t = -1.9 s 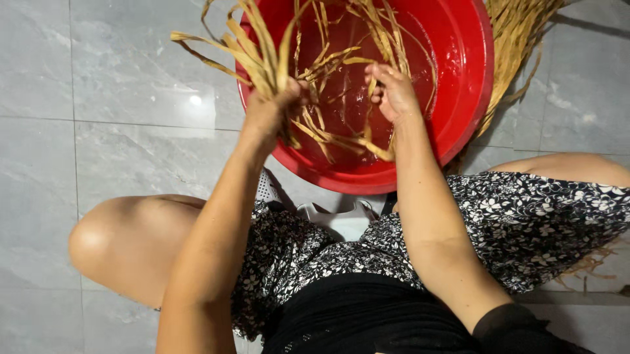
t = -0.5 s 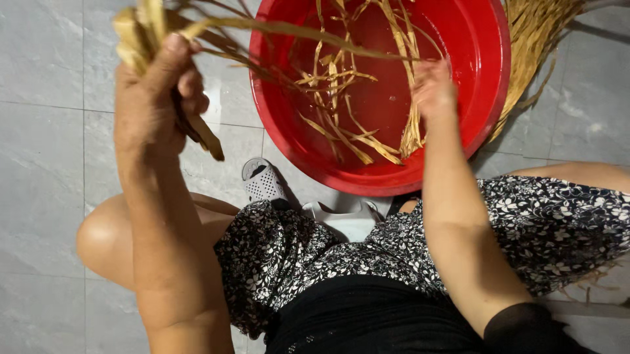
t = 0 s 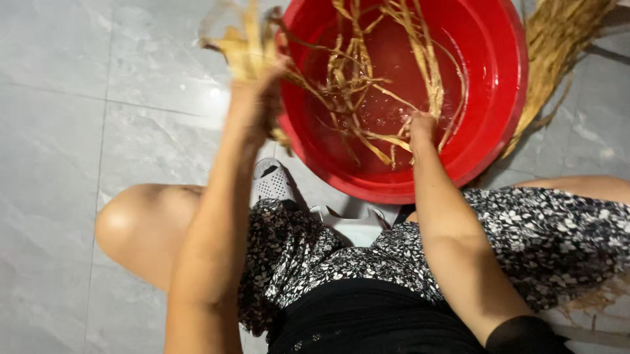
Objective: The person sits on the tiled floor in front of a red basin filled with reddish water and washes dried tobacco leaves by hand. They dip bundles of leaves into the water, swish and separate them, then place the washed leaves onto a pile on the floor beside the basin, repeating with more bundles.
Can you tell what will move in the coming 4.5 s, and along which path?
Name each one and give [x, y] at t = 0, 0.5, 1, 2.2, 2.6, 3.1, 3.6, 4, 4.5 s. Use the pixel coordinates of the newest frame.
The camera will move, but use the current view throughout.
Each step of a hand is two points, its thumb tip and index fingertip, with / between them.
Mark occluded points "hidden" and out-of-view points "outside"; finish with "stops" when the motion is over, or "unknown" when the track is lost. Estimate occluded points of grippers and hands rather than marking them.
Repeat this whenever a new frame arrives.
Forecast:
bundle of long yellow tobacco leaves: [252, 61] [327, 76] [329, 80] [235, 60] [319, 90] [337, 100] [227, 63] [120, 28] [253, 56]
left hand: [279, 63]/[280, 62] [349, 92]/[351, 100] [345, 108]/[348, 105] [256, 62]/[261, 71] [338, 107]/[339, 107] [347, 121]/[347, 133] [248, 75]/[253, 83] [139, 33]/[152, 30] [273, 45]/[281, 51]
right hand: [405, 113]/[401, 111] [391, 61]/[380, 62] [351, 82]/[346, 86] [395, 117]/[392, 117] [380, 78]/[373, 79] [369, 82]/[360, 93] [462, 53]/[450, 55] [434, 66]/[425, 68] [401, 115]/[393, 116]

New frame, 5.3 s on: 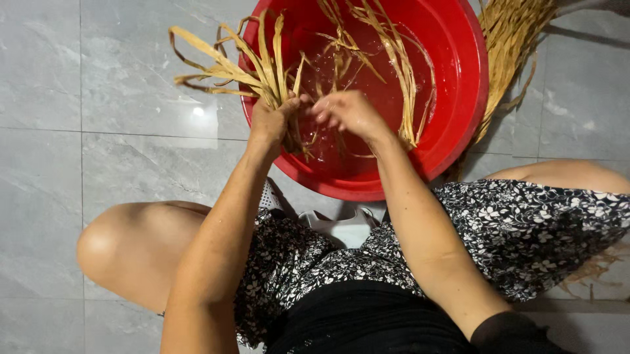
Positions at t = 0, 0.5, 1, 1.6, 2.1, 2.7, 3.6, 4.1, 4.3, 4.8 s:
bundle of long yellow tobacco leaves: [268, 87] [275, 84] [274, 87] [300, 96] [306, 104] [319, 115] [250, 79] [299, 95] [316, 112] [142, 56]
left hand: [298, 101]/[299, 96] [299, 105]/[302, 99] [298, 96]/[299, 91] [317, 119]/[318, 117] [318, 129]/[323, 132] [330, 140]/[328, 150] [271, 88]/[275, 86] [317, 122]/[319, 111] [325, 135]/[319, 147] [172, 59]/[177, 60]
right hand: [320, 108]/[315, 112] [361, 94]/[355, 98] [349, 99]/[342, 100] [321, 102]/[318, 107] [358, 75]/[342, 83] [371, 96]/[361, 100] [349, 122]/[350, 132] [328, 91]/[319, 93] [343, 99]/[334, 102] [423, 82]/[411, 87]

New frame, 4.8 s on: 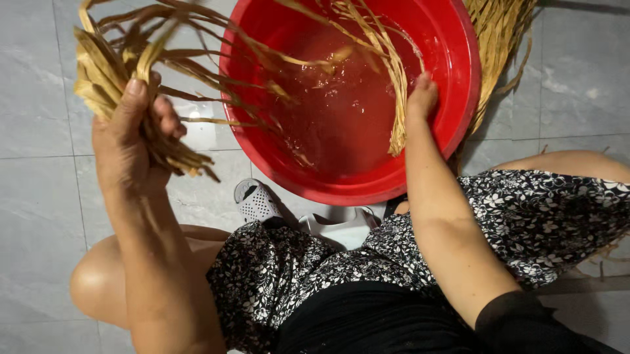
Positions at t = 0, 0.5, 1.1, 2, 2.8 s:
bundle of long yellow tobacco leaves: [118, 84] [260, 96] [306, 115] [237, 95] [298, 102]
small bunch of wet tobacco leaf strips: [397, 77] [367, 79] [361, 87] [367, 91] [336, 85]
left hand: [150, 84]/[155, 82] [289, 109]/[289, 110] [318, 146]/[316, 147] [264, 106]/[263, 96] [319, 124]/[318, 119]
right hand: [415, 72]/[403, 78] [359, 92]/[354, 96] [350, 94]/[339, 98] [344, 107]/[345, 108] [318, 86]/[312, 90]

